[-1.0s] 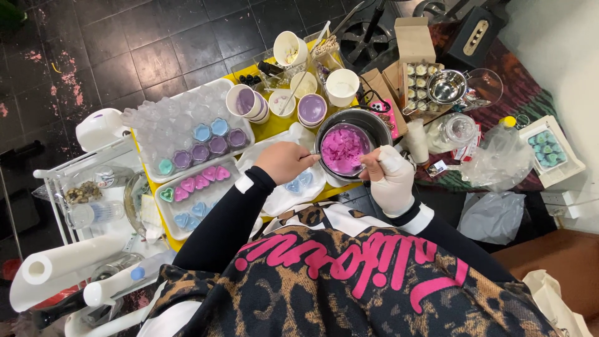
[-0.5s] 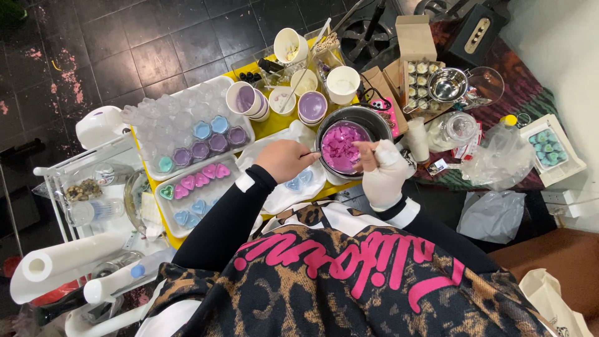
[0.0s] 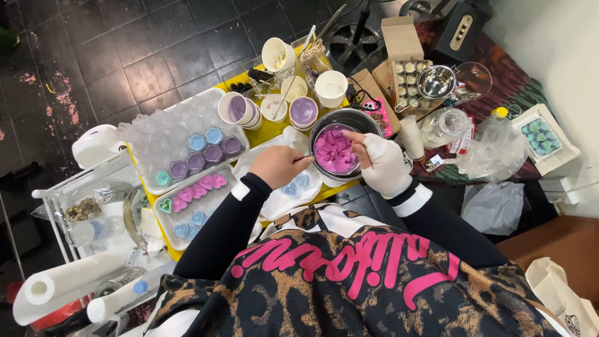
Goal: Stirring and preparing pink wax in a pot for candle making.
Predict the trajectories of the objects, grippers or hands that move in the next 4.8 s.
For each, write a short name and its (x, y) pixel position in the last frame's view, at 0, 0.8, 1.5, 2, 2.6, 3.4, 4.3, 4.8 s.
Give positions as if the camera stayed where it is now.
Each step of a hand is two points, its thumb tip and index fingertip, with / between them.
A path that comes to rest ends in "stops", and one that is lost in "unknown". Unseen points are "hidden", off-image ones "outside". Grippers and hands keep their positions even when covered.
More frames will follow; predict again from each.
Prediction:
metal spoon: (350, 155) (359, 162) (334, 155) (360, 139) (352, 151) (341, 165) (352, 157) hidden
right hand: (353, 143)/(345, 133) (374, 146)/(366, 148) (343, 156)/(328, 151) (373, 111)/(365, 112) (342, 157)/(333, 155) (345, 147)/(333, 147) (353, 134)/(338, 130) (324, 169)/(312, 160)

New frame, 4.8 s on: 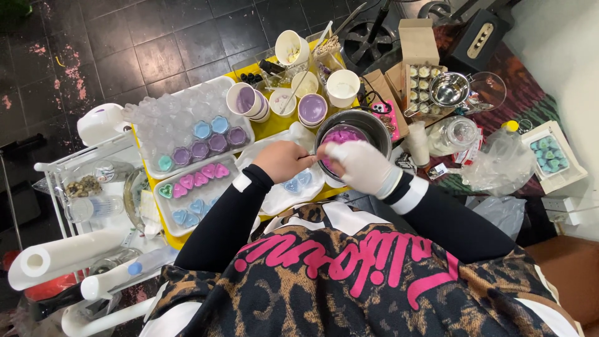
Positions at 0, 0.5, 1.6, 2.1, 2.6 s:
metal spoon: hidden hidden (361, 163) (352, 163) (352, 154)
right hand: (331, 165)/(321, 154) (328, 202)/(312, 193) (370, 149)/(357, 144) (361, 159)/(347, 151) (358, 146)/(349, 138)

